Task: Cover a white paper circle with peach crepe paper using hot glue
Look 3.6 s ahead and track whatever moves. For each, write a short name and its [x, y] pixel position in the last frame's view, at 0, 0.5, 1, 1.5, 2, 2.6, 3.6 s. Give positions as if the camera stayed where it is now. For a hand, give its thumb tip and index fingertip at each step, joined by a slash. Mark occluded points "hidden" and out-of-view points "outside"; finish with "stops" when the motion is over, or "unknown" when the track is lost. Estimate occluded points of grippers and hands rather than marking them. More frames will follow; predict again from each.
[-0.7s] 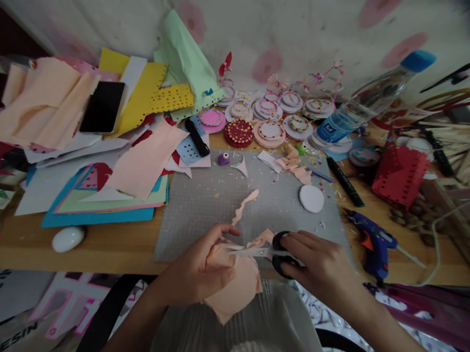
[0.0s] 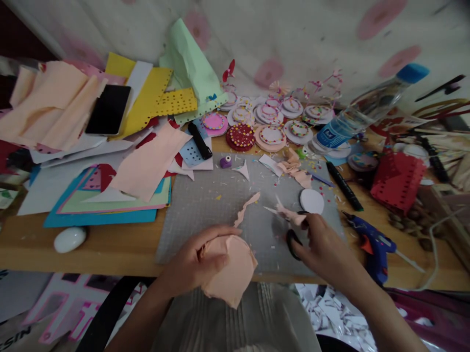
peach crepe-covered paper circle: [229, 270] [240, 262] [244, 259] [246, 261] [247, 259] [232, 248] [241, 251]
black-handled scissors: [289, 222] [282, 212] stops
small peach crepe scrap: [289, 214] [265, 212] stops
left hand: [230, 257]/[238, 236] [229, 245]/[232, 228] [229, 244]/[230, 238] [236, 247]/[237, 232] [238, 242]/[242, 231] [221, 220]/[248, 230] [187, 245]/[220, 219]
right hand: [287, 233]/[294, 224] [266, 250]/[259, 237] [266, 247]/[254, 247] [265, 244]/[258, 240] [266, 242]/[260, 239] [256, 240]/[248, 222] [242, 261]/[240, 236]

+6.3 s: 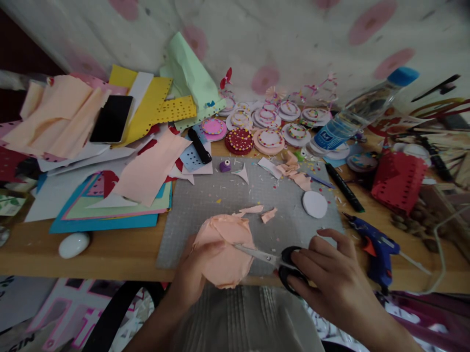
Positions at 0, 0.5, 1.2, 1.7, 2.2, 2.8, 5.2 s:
peach crepe-covered paper circle: hidden hidden [230, 250] [229, 246] [234, 251] [239, 251] [224, 234]
black-handled scissors: [276, 261] [272, 257] [279, 253] [275, 251] [270, 252] [269, 252] [274, 204]
blue hot glue gun: [379, 245] [379, 245] [379, 245] [379, 245] [379, 245] [379, 245] [394, 249]
long peach crepe strip: hidden hidden hidden [229, 217] [226, 221] [224, 224] [211, 214]
right hand: [286, 265]/[295, 273] [281, 264]/[290, 269] [288, 257]/[297, 265] [286, 254]/[292, 261] [282, 254]/[289, 266] [279, 253]/[288, 267] [375, 262]/[382, 274]

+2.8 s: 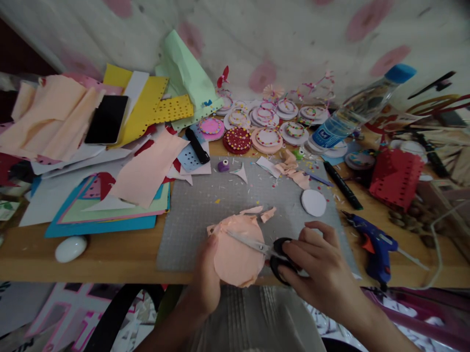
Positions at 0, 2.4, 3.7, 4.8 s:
peach crepe-covered paper circle: [239, 252] [224, 235] [247, 278] [254, 298]
black-handled scissors: [269, 252] [287, 213] stops
blue hot glue gun: [376, 242] [392, 246] [304, 237] [298, 227]
long peach crepe strip: [223, 225] [210, 215] stops
left hand: [217, 228]/[229, 233] [224, 245]/[231, 208] [243, 232]/[277, 258] [252, 243]/[295, 286]
right hand: [279, 253]/[288, 267] [374, 259]/[381, 272] [276, 252]/[274, 264] [265, 252]/[271, 258]

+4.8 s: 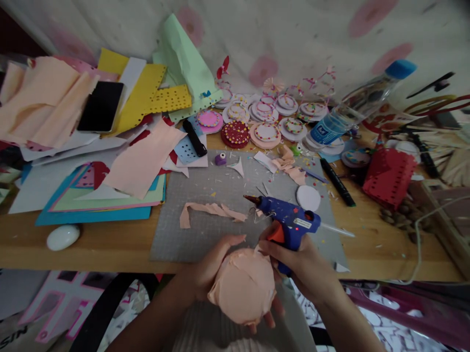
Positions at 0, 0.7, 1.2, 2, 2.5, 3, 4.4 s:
peach crepe-covered paper circle: [245, 286] [233, 251] [237, 248] [237, 243] [236, 249] [237, 253] [233, 259]
blue hot glue gun: [290, 220] [319, 250] [321, 262] [328, 269] [327, 266] [328, 252] [391, 233]
left hand: [245, 234]/[284, 275] [224, 227]/[250, 225] [235, 239]/[255, 223] [242, 246]/[248, 217] [230, 232]/[254, 223] [227, 227]/[248, 235] [229, 226]/[247, 233]
right hand: [257, 242]/[263, 249] [293, 252]/[302, 247] [293, 263]/[302, 255] [297, 268]/[302, 258] [297, 267]/[302, 263] [293, 253]/[304, 260] [348, 243]/[360, 241]

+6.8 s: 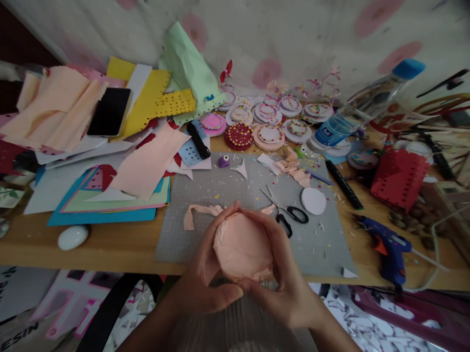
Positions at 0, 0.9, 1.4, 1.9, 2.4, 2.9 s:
peach crepe-covered paper circle: [243, 247] [272, 232] [280, 235] [243, 259] [236, 259] [236, 254]
left hand: [244, 281]/[232, 210] [230, 254]/[229, 266] [144, 229]/[159, 227] [238, 264]/[267, 253] [244, 275]/[252, 233] [254, 272]/[256, 229]
right hand: [238, 283]/[253, 216] [288, 227]/[282, 218] [297, 233]/[296, 223] [256, 258]/[244, 243] [260, 259]/[252, 255] [258, 265]/[248, 267]

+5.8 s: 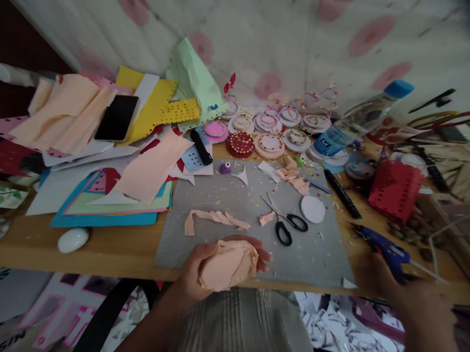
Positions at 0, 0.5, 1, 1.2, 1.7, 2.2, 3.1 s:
peach crepe-covered paper circle: [228, 265] [228, 268] [239, 265] [242, 265] [242, 264] [241, 262] [239, 270]
blue hot glue gun: hidden hidden [326, 256] [323, 261] [316, 265] [321, 259] [310, 264]
left hand: [215, 245]/[263, 251] [207, 246]/[256, 251] [218, 293]/[262, 243] [225, 311]/[264, 242] [235, 312]/[261, 239] [226, 297]/[259, 237] [216, 259]/[268, 246]

